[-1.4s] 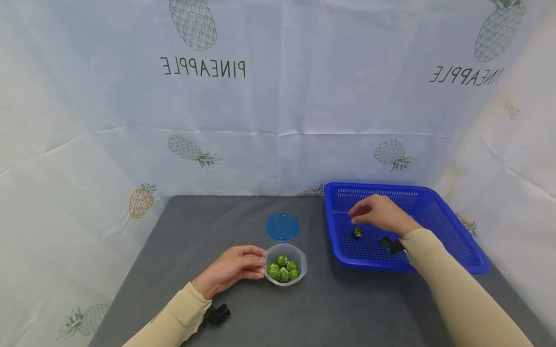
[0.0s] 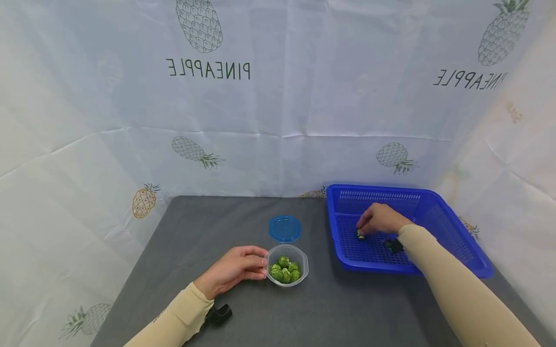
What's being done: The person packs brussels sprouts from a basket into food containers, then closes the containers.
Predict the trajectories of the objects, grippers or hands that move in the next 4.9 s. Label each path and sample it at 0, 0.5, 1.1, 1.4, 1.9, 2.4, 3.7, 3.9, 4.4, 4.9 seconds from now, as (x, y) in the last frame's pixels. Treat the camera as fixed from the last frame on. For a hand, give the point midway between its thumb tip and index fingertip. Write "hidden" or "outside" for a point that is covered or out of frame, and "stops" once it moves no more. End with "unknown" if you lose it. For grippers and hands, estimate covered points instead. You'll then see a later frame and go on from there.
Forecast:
small green brussels sprout: (361, 233) (359, 220) (316, 224) (290, 237) (281, 254) stops
blue plastic container lid: (285, 228) (285, 228) (285, 228) (285, 228) (285, 228) (285, 228) (285, 228) (282, 227) (280, 221) (277, 215)
left hand: (267, 263) (268, 263) (266, 261) (263, 258) (263, 257) (262, 256) (265, 223) (264, 224) (264, 220) (257, 213)
right hand: (361, 234) (359, 221) (318, 225) (289, 240) (280, 255) (283, 241) (296, 224) (296, 223) (296, 220) (298, 217)

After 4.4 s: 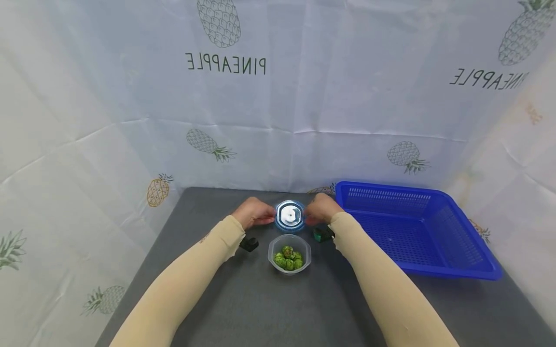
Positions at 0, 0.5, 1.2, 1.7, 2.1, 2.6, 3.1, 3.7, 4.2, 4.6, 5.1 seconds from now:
blue plastic container lid: (290, 216) (288, 209) (287, 244) (288, 247) (288, 249) (288, 250) (288, 250) (289, 251) (288, 251) (288, 252) (287, 247)
left hand: (274, 214) (269, 207) (269, 240) (273, 246) (272, 245) (273, 249) (272, 249) (274, 248) (274, 248) (275, 249) (272, 244)
right hand: (305, 215) (308, 212) (306, 248) (305, 250) (304, 249) (304, 246) (302, 248) (301, 250) (301, 251) (301, 252) (300, 244)

